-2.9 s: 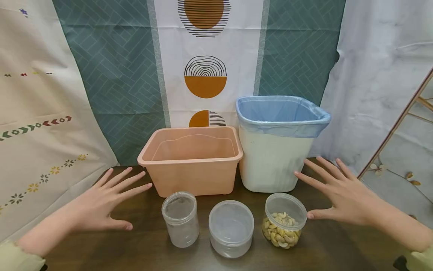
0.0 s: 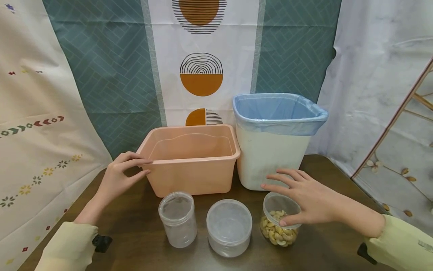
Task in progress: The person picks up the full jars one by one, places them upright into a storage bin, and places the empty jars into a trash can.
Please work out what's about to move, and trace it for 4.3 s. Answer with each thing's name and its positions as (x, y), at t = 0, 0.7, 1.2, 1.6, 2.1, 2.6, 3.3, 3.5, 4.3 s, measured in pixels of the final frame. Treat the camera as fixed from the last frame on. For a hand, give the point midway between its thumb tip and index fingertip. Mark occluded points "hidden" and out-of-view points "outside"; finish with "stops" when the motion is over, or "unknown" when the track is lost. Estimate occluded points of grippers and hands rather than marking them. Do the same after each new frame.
clear jar of cashews: (280, 220) (280, 220) (281, 217) (278, 204) (266, 183) (245, 167) (214, 141) (209, 136) (193, 129)
right hand: (268, 204) (271, 214) (274, 215) (270, 200) (260, 178) (240, 163) (210, 134) (204, 128) (186, 122)

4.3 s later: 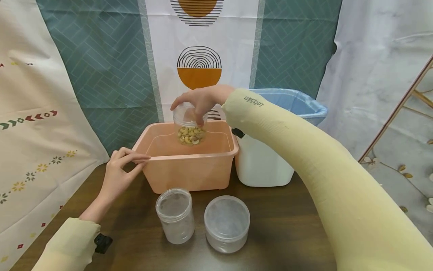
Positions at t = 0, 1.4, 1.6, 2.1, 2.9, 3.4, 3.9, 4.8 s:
clear jar of cashews: (190, 124) (203, 144) (203, 145) (208, 153) stops
right hand: (184, 118) (199, 144) (199, 144) (197, 132) (197, 117) (205, 107) (236, 101) (281, 110)

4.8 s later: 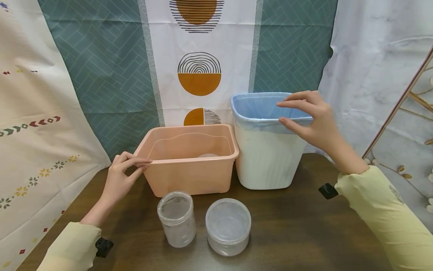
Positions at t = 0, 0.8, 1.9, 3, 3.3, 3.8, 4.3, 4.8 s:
left hand: (145, 166) (145, 166) (145, 166) (144, 166) (146, 165) (146, 162) (159, 168) (171, 177)
right hand: (279, 112) (297, 116) (297, 120) stops

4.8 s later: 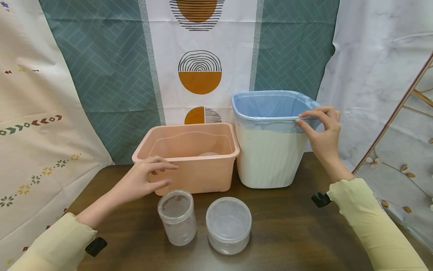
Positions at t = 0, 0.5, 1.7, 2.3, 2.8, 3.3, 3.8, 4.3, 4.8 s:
tall empty clear jar: (178, 218) (178, 218) (178, 217) (179, 210) (182, 199) (189, 174) (197, 152) (205, 123) (217, 92)
left hand: (171, 176) (179, 192) (181, 210) (181, 203) (183, 190) (191, 163) (200, 137) (209, 108) (220, 78)

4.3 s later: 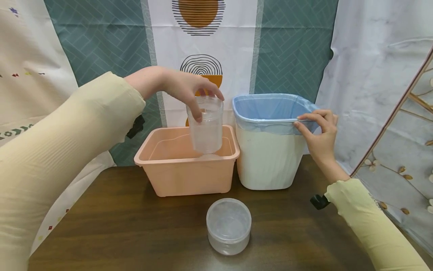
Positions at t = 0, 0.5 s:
tall empty clear jar: (206, 125) (217, 95)
left hand: (210, 110) (220, 82)

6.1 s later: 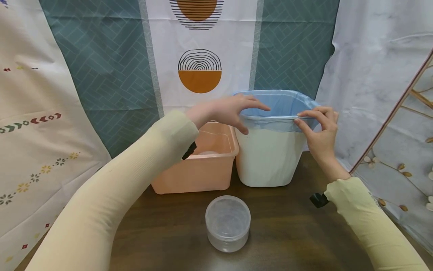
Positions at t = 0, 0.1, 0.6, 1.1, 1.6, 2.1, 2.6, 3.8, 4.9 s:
short wide empty clear jar: (228, 224) (228, 224) (228, 224) (228, 224) (228, 224) (228, 224) (228, 224) (230, 226) (237, 206)
left hand: (258, 121) (257, 121) (253, 127) (251, 148) (251, 179) (247, 203) (241, 219) (232, 226) (241, 205)

